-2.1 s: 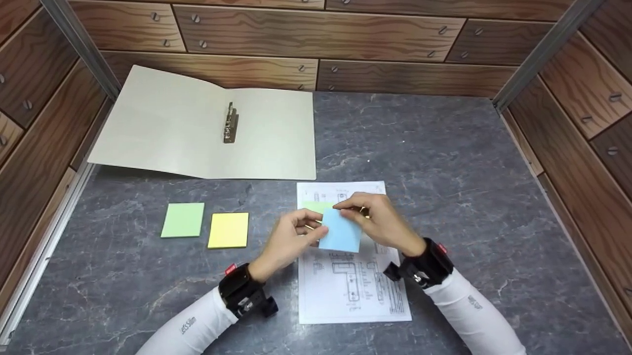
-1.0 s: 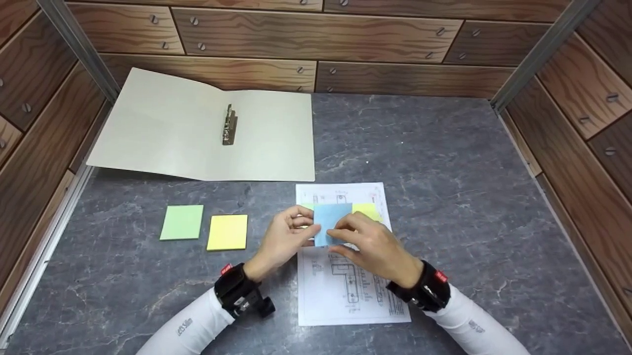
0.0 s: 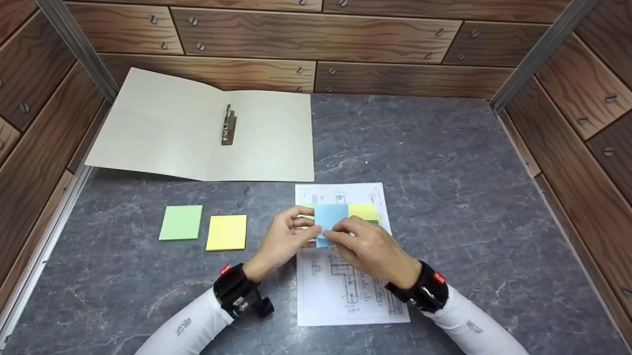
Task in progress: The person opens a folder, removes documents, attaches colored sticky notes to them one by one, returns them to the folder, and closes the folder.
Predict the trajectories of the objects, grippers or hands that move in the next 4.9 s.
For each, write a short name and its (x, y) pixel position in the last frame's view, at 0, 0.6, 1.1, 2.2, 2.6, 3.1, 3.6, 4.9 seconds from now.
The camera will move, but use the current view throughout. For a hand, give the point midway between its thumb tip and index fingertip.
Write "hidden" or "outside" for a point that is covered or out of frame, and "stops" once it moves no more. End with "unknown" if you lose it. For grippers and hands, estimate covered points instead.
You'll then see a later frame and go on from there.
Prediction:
blue sticky note pad: (330, 224) (329, 229) (328, 233) (328, 239) (329, 240) (327, 236) (314, 240) (233, 277)
single blue sticky note: hidden (331, 219) (331, 219) (337, 223) (342, 218) (347, 210) (358, 201) (351, 206)
left hand: (328, 225) (330, 224) (331, 228) (329, 232) (328, 231) (325, 231) (311, 237) (235, 274)
right hand: (339, 241) (346, 232) (348, 227) (355, 221) (361, 215) (368, 209) (378, 202) (371, 209)

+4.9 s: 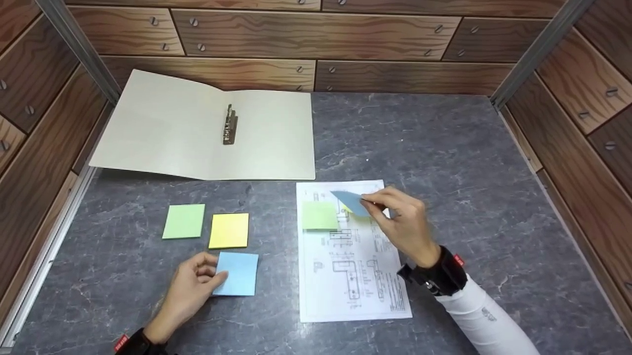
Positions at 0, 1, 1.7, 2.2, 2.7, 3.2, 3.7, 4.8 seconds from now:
single blue sticky note: (352, 203) (335, 221) (324, 241) (321, 246) (319, 247) (316, 248) (315, 252) (316, 260)
left hand: (238, 272) (262, 249) (307, 241) (314, 242) unknown
right hand: (371, 205) (353, 232) (342, 254) (337, 256) (336, 255) (333, 255) (331, 259) (326, 278)

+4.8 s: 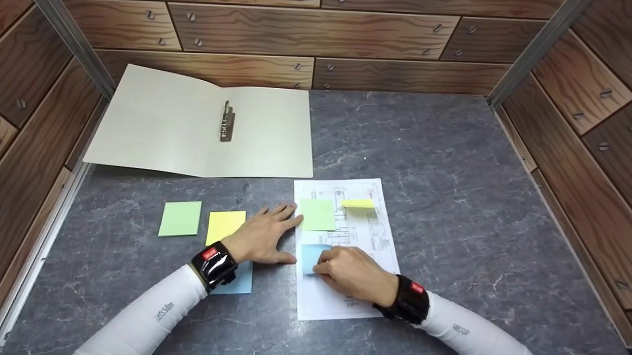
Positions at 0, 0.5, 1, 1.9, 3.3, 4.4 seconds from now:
right hand: (324, 276) (323, 278) (318, 272) (343, 271) (345, 264) (372, 242)

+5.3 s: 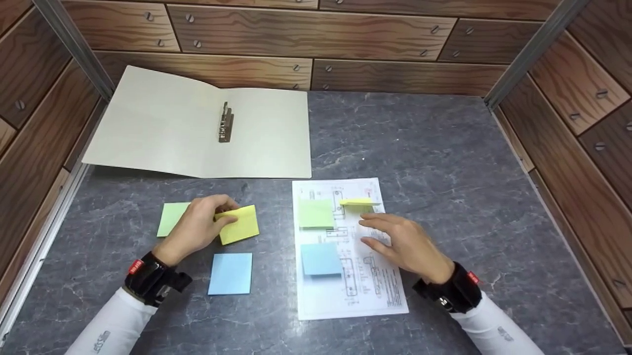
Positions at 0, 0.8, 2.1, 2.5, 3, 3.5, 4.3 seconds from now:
yellow sticky note pad: (238, 224) (301, 228) (325, 229) (325, 226) (327, 226) (327, 227) (325, 231)
left hand: (250, 219) (311, 221) (321, 233) (321, 230) (327, 230) stops
right hand: (369, 234) (342, 228) (346, 232) (352, 219) (340, 238) (333, 247) (337, 243)

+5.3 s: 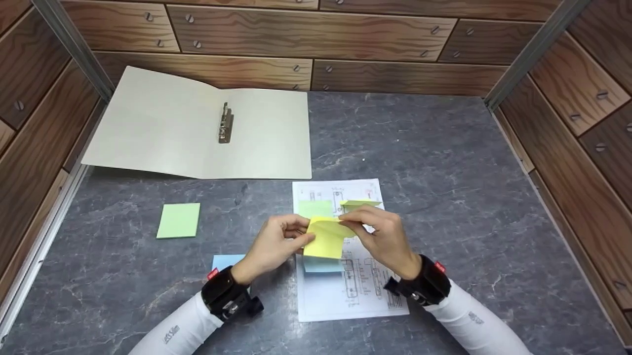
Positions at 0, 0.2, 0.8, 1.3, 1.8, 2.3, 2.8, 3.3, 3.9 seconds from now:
yellow sticky note pad: (324, 241) (324, 243) (320, 243) (317, 242) (313, 239) (305, 235) (273, 228) (236, 226) (230, 229)
single yellow sticky note: (334, 227) (336, 227) (338, 225) (339, 222) (343, 214) (350, 204) (365, 205) (372, 213) (371, 223)
left hand: (325, 237) (324, 237) (322, 237) (318, 237) (311, 235) (303, 234) (272, 228) (237, 226) (228, 229)
right hand: (350, 224) (352, 222) (355, 218) (359, 215) (366, 210) (376, 205) (386, 209) (394, 221) (393, 232)

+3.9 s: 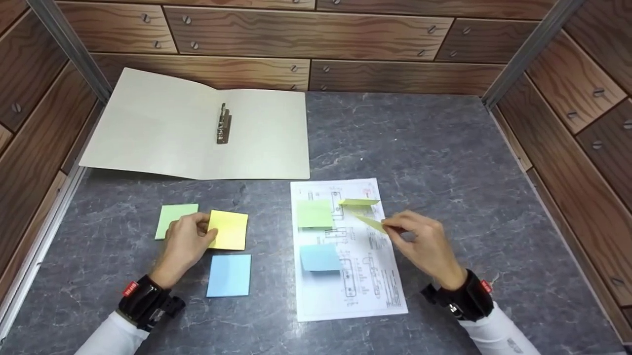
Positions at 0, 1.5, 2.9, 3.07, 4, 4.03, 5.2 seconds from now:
single yellow sticky note: (369, 222) (362, 244) (360, 253) (360, 254) (356, 259) stops
left hand: (226, 229) (324, 241) unknown
right hand: (391, 231) (380, 253) (372, 266) (370, 267) (364, 277) (363, 277) (367, 267)

